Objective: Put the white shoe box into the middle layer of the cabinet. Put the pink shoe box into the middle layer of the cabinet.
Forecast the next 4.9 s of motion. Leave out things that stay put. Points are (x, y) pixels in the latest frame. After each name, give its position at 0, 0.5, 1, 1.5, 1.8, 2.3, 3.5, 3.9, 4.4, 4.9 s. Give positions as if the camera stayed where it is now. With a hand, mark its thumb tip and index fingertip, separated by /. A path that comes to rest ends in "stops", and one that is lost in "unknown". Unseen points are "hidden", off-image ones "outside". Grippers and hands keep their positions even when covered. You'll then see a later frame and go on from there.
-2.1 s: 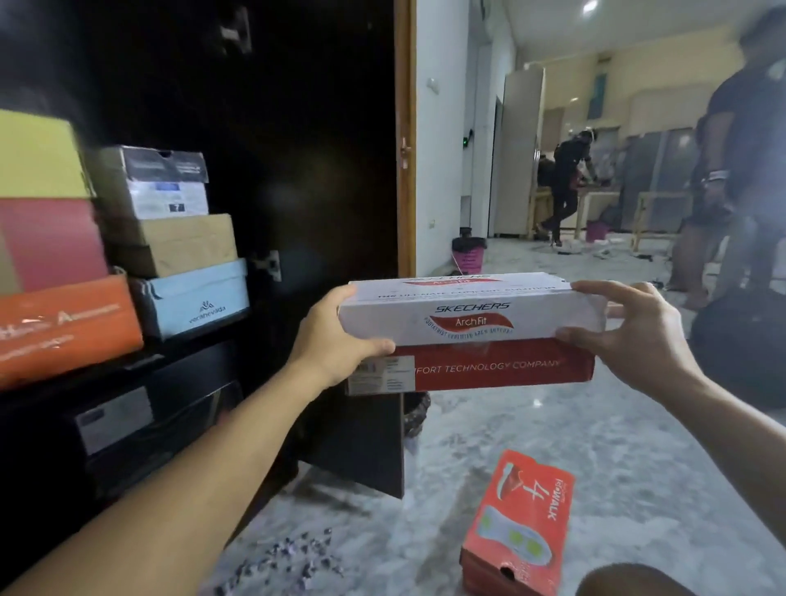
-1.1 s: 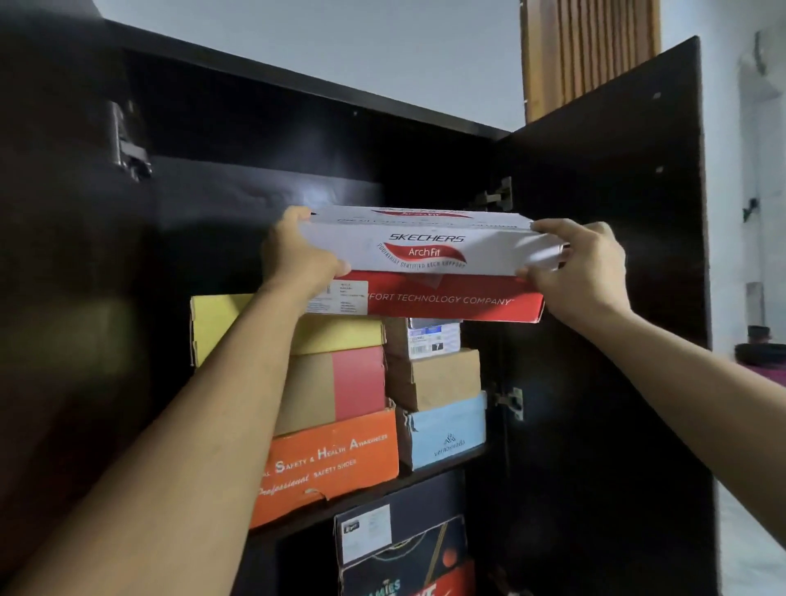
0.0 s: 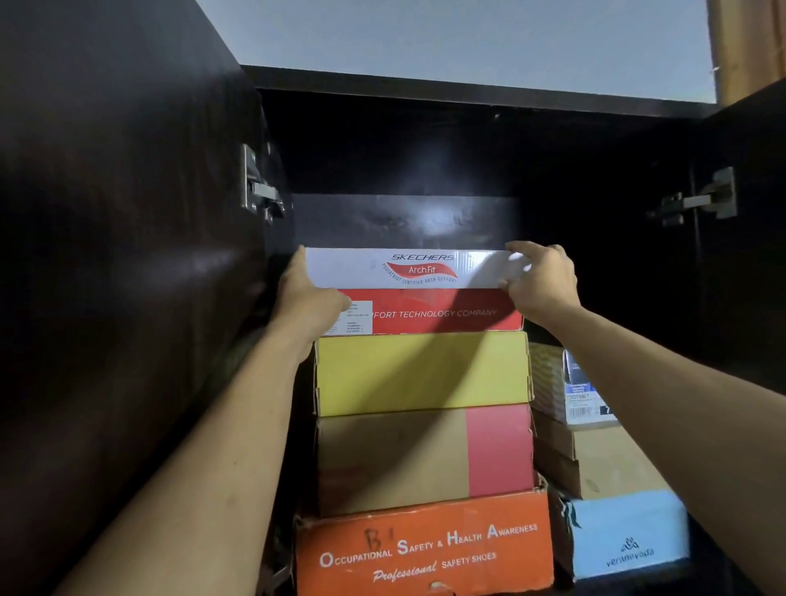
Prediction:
left hand: (344, 305)/(337, 260) (358, 309)/(343, 268) (402, 302)/(379, 267) outside unknown
right hand: (505, 280)/(510, 241) (507, 282)/(513, 241) (541, 303)/(558, 256) outside unknown

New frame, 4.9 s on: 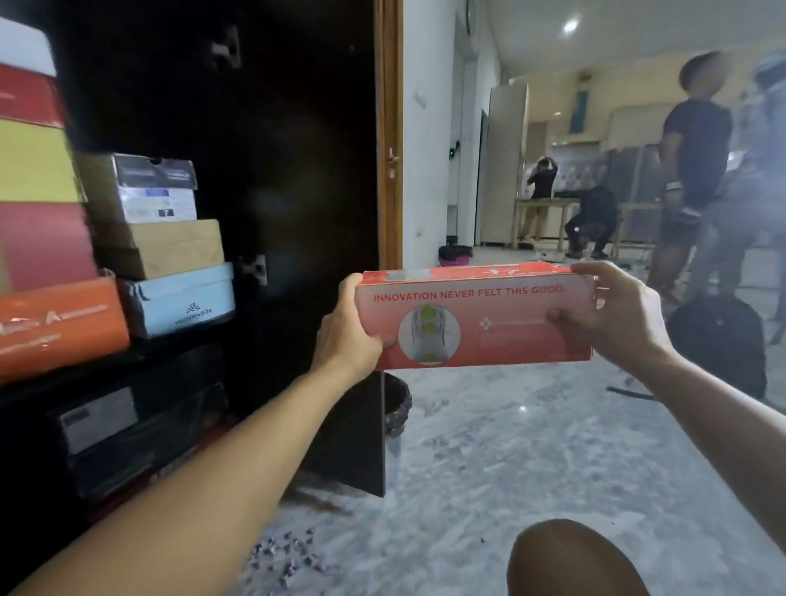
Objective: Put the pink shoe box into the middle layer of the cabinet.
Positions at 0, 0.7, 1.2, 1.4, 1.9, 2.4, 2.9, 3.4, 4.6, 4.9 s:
pink GoWalk shoe box: (476, 317) (266, 174) outside outside outside outside outside outside outside outside
left hand: (393, 333)/(366, 274) (144, 186)/(58, 67) outside outside outside outside outside outside (222, 276)/(199, 260) (312, 319)/(292, 292)
right hand: (548, 315)/(570, 270) (341, 171)/(371, 122) outside outside outside outside outside/(45, 19) (14, 26)/(43, 27) (265, 224)/(275, 223) (352, 231)/(355, 224)

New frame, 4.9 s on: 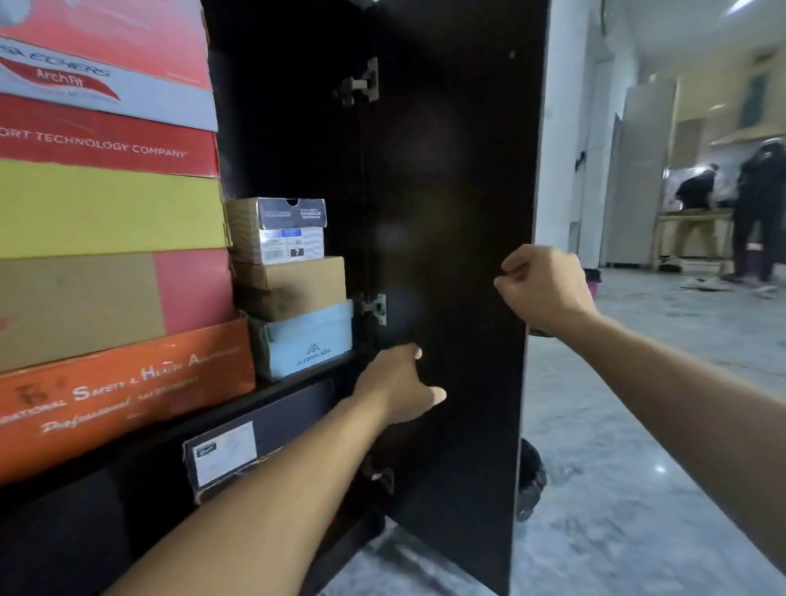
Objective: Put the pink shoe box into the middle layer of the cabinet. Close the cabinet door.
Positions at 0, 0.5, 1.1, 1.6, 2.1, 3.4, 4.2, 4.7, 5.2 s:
dark wooden cabinet door: (452, 276) (459, 275) (412, 287) (311, 296) (280, 290) (216, 298) stops
left hand: (443, 387)/(418, 346) (513, 394)/(487, 335) (445, 408)/(432, 348) (316, 425)/(298, 360) (261, 433)/(245, 356) (261, 402)/(219, 325) (103, 317)/(51, 272) unknown
right hand: (500, 277)/(502, 267) (538, 281)/(526, 271) (443, 263)/(434, 261) (297, 262)/(307, 189) (256, 271)/(257, 193) (266, 274)/(240, 233) (86, 172)/(99, 124) unknown

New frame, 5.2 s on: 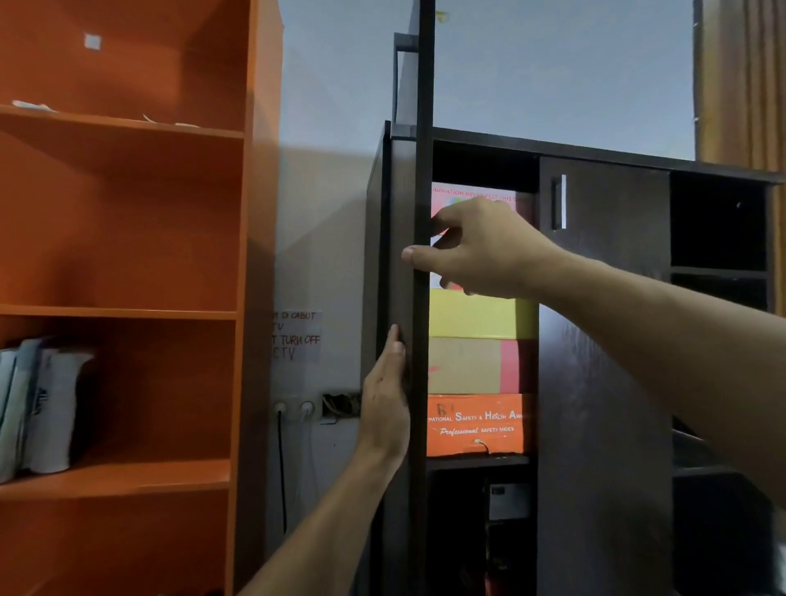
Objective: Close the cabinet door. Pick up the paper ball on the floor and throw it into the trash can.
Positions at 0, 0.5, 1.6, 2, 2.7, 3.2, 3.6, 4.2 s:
dark wooden cabinet door: (411, 332) (478, 356) (435, 345) (420, 343) outside stops
trash can with black liner: (773, 595) (773, 595) (773, 595) (773, 595) (773, 595) (773, 595) (773, 595) outside
left hand: (404, 342)/(410, 333) (546, 413)/(491, 340) (490, 431)/(499, 353) (468, 430)/(479, 363) (506, 461)/(512, 406) outside/(587, 549) outside outside
right hand: (402, 246)/(422, 245) (556, 298)/(582, 224) (545, 389)/(562, 324) (517, 403)/(526, 352) (554, 452)/(547, 398) (674, 588)/(676, 549) outside outside

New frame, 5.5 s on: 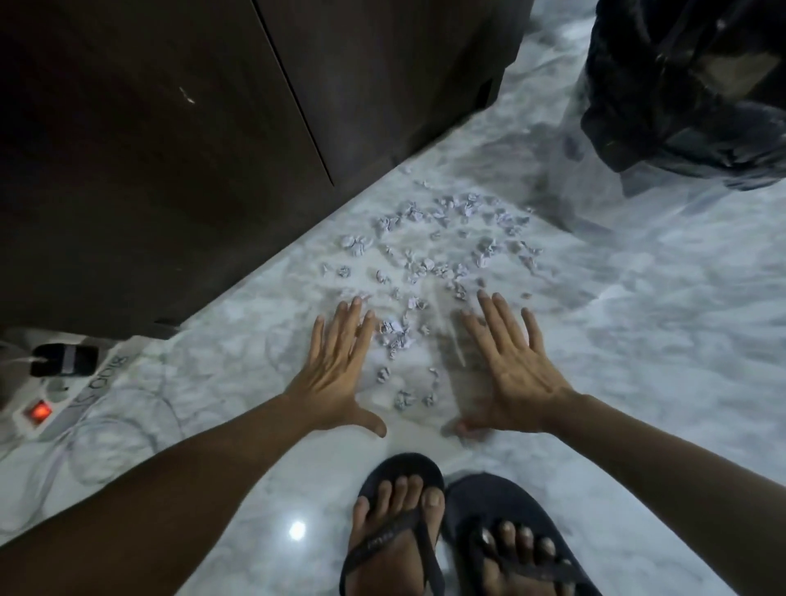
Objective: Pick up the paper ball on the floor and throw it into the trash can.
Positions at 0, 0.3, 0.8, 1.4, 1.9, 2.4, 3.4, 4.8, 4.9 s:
handful of crumpled paper balls: (383, 307) (383, 307) (394, 308) (388, 275) (390, 273) (393, 269) outside hidden hidden
handful of crumpled paper balls: (479, 264) (479, 264) (479, 264) (466, 275) (473, 275) (481, 254) outside hidden hidden
left hand: (394, 433)/(368, 310) (420, 415)/(370, 309) (417, 320)/(358, 273) (408, 286)/(355, 239) (410, 284)/(403, 273) (403, 266)/(396, 263) outside (427, 323)/(357, 251) (434, 334)/(364, 259)
right hand: (450, 426)/(468, 304) (438, 414)/(469, 306) (424, 383)/(458, 287) (443, 285)/(478, 224) (457, 277)/(463, 277) (467, 255)/(469, 260) outside (487, 324)/(520, 242) (485, 344)/(535, 246)

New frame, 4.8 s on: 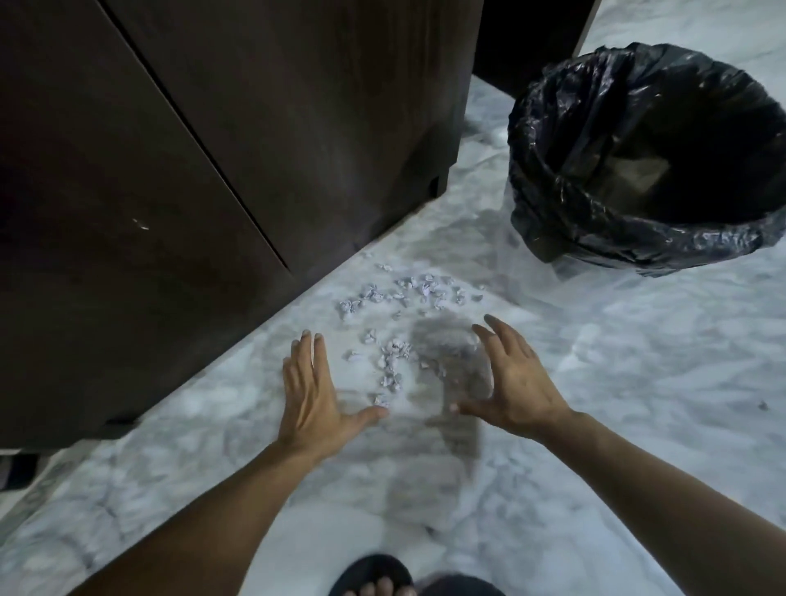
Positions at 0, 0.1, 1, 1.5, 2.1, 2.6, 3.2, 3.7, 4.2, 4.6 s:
handful of crumpled paper balls: (391, 359) (391, 359) (380, 327) (370, 320) (371, 289) (559, 97) (604, 126) hidden hidden hidden
handful of crumpled paper balls: (436, 292) (436, 292) (447, 313) (444, 325) (453, 269) (686, 110) (695, 158) hidden hidden hidden
left hand: (389, 408)/(319, 335) (397, 419)/(327, 342) (398, 333)/(343, 291) (389, 325)/(379, 326) (383, 271)/(369, 294) (595, 69)/(543, 111) (646, 117)/(618, 112) (427, 253)/(398, 226) (384, 362)/(331, 327) (410, 323)/(358, 279)
right hand: (448, 406)/(475, 321) (448, 427)/(490, 324) (416, 351)/(455, 277) (422, 322)/(434, 319) (441, 258)/(446, 260) (725, 66)/(716, 90) (715, 118)/(709, 115) (500, 227)/(502, 213) (434, 373)/(486, 298) (419, 369)/(476, 295)

